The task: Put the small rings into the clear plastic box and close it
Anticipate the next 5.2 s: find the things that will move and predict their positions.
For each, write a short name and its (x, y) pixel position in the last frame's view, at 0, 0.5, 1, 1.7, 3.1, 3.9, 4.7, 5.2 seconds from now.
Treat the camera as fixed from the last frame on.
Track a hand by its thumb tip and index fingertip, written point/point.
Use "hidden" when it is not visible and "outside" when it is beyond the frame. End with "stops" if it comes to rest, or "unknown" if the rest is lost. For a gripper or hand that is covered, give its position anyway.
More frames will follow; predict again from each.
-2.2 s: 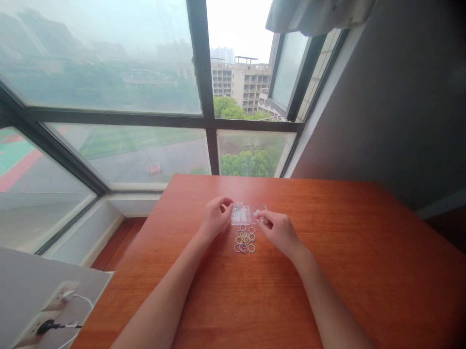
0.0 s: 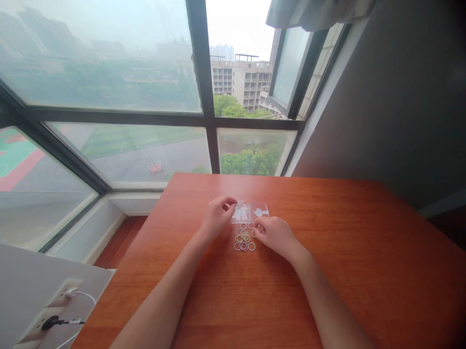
small pale ring: (253, 234) (254, 234) (257, 227) (256, 222) hidden hidden hidden hidden
small pale green ring: (251, 246) (251, 246) (251, 246) (251, 246) (251, 246) (251, 246) (259, 227) (254, 221)
left hand: (235, 206)/(237, 206) (237, 208)/(240, 207) (239, 208)/(241, 209) (253, 220)/(253, 222) (233, 205)/(234, 204) (233, 205)/(236, 205) (241, 207)/(242, 208) (254, 221)/(253, 223)
right hand: (257, 230)/(255, 230) (258, 232)/(256, 232) (257, 225)/(256, 226) (258, 219)/(256, 218) (253, 236)/(247, 237) (255, 240)/(253, 241) (258, 217)/(257, 218) (256, 220)/(255, 220)

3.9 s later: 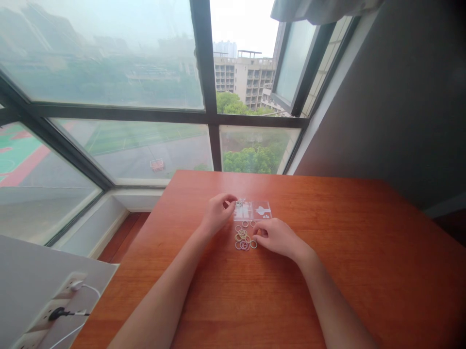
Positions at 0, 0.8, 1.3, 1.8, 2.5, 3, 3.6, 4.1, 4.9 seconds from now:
small pale green ring: (253, 244) (261, 225) (255, 219) (239, 202) hidden hidden hidden hidden hidden
small white ring: hidden hidden hidden hidden (247, 230) (253, 231) (260, 226) (255, 217) (239, 203)
left hand: (235, 203)/(238, 203) (243, 205)/(244, 206) (256, 218)/(255, 221) (233, 200)/(233, 202) (234, 202)/(236, 201) (235, 203)/(237, 202) (250, 208)/(251, 209) (253, 214)/(252, 217) (236, 202)/(237, 201)
right hand: (257, 238)/(254, 239) (260, 215)/(258, 216) (258, 218)/(257, 218) (258, 220)/(255, 221) (249, 230)/(246, 229) (257, 231)/(257, 234) (261, 215)/(259, 214) stops

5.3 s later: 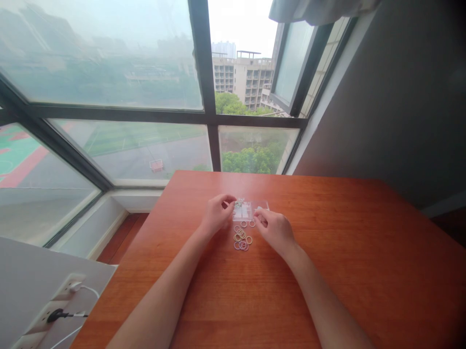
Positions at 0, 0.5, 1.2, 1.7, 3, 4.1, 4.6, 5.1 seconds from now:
left hand: (235, 203)/(237, 203) (243, 211)/(244, 203) (230, 209)/(236, 208) (228, 208)/(237, 205) (231, 208)/(237, 207) (231, 208)/(238, 207) (234, 208)/(239, 207) (251, 217)/(252, 219)
right hand: (257, 218)/(255, 219) (255, 222)/(252, 220) (255, 222)/(253, 221) (260, 222)/(259, 223) (256, 232)/(255, 234) (259, 226)/(258, 226) (260, 221)/(259, 222) (258, 217)/(256, 217)

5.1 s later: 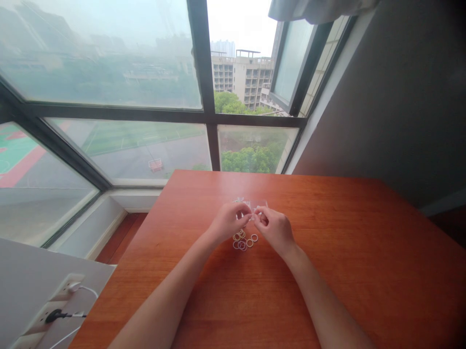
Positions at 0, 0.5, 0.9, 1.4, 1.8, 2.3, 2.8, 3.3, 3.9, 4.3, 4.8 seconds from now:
small white ring: (253, 217) (238, 203) hidden hidden hidden hidden hidden hidden hidden hidden hidden
small white ring: (242, 224) (242, 224) (243, 224) (248, 220) (253, 213) (252, 212) (238, 209) hidden hidden hidden hidden
small pale pink ring: hidden hidden hidden (246, 226) (246, 226) (246, 226) (246, 226) (246, 226) (250, 225) (253, 216) (252, 213)
left hand: (250, 217)/(251, 219) (235, 202)/(235, 203) (231, 202)/(233, 202) (233, 203)/(235, 202) (248, 210)/(250, 209) (248, 213)/(249, 215) (238, 207)/(239, 209) (233, 206)/(235, 207) (237, 209)/(239, 210) (246, 212)/(247, 214) (254, 212)/(253, 215)
right hand: (257, 217)/(256, 216) (257, 218)/(255, 218) (249, 227)/(244, 226) (251, 224)/(249, 225) (256, 212)/(254, 215) (257, 212)/(255, 215) (257, 212)/(256, 215) (252, 222)/(250, 223) (254, 228)/(253, 230) (256, 216)/(255, 217) (256, 216)/(253, 216)

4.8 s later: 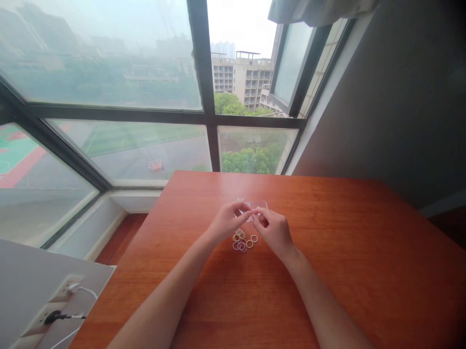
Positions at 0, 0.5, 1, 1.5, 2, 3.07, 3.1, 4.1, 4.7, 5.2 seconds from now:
small pale pink ring: (252, 214) (236, 215) hidden hidden hidden hidden hidden hidden hidden hidden
small cream ring: (254, 238) (254, 238) (254, 238) (256, 228) (255, 214) hidden hidden hidden hidden hidden
small white ring: hidden hidden hidden hidden hidden (245, 228) (245, 228) (253, 216) (250, 215) (249, 216)
left hand: (254, 213)/(253, 216) (234, 205)/(235, 206) (233, 203)/(235, 203) (238, 205)/(239, 205) (252, 214)/(252, 215) (231, 207)/(234, 206) (231, 207)/(234, 206) (237, 209)/(239, 210) (246, 216)/(247, 217) (245, 215)/(247, 218)
right hand: (255, 216)/(253, 216) (257, 217)/(254, 217) (259, 236)/(255, 239) (258, 226)/(259, 228) (259, 216)/(258, 217) (249, 231)/(246, 232) (248, 232)/(244, 233) (255, 217)/(252, 218) stops

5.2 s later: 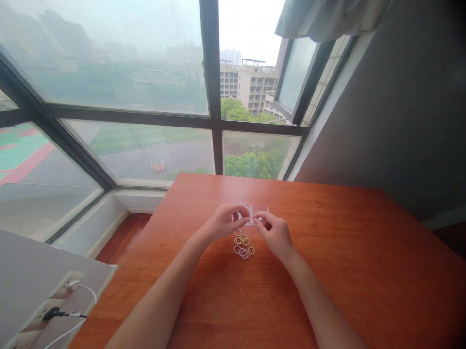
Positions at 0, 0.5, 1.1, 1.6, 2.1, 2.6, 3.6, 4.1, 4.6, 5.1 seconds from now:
small white ring: (251, 220) (238, 216) hidden hidden hidden hidden hidden hidden hidden hidden
small pale pink ring: (238, 233) (238, 233) (238, 233) (254, 234) (250, 234) (255, 231) (238, 216) hidden hidden hidden
small yellow ring: hidden hidden hidden hidden hidden (251, 244) (251, 244) (251, 243) (248, 239) (250, 221)
left hand: (247, 219)/(249, 221) (235, 209)/(237, 211) (235, 211)/(237, 211) (235, 211)/(238, 211) (235, 211)/(238, 212) (238, 213)/(240, 214) (235, 211)/(236, 213) (234, 213)/(237, 215) (235, 214)/(238, 214) (243, 216)/(244, 217)
right hand: (256, 220)/(253, 221) (257, 221)/(253, 219) (248, 230)/(243, 229) (257, 232)/(255, 232) (252, 236)/(250, 238) (258, 233)/(257, 235) (257, 221)/(254, 222) (252, 236)/(249, 236) (252, 239)/(249, 240) (252, 225)/(251, 226)

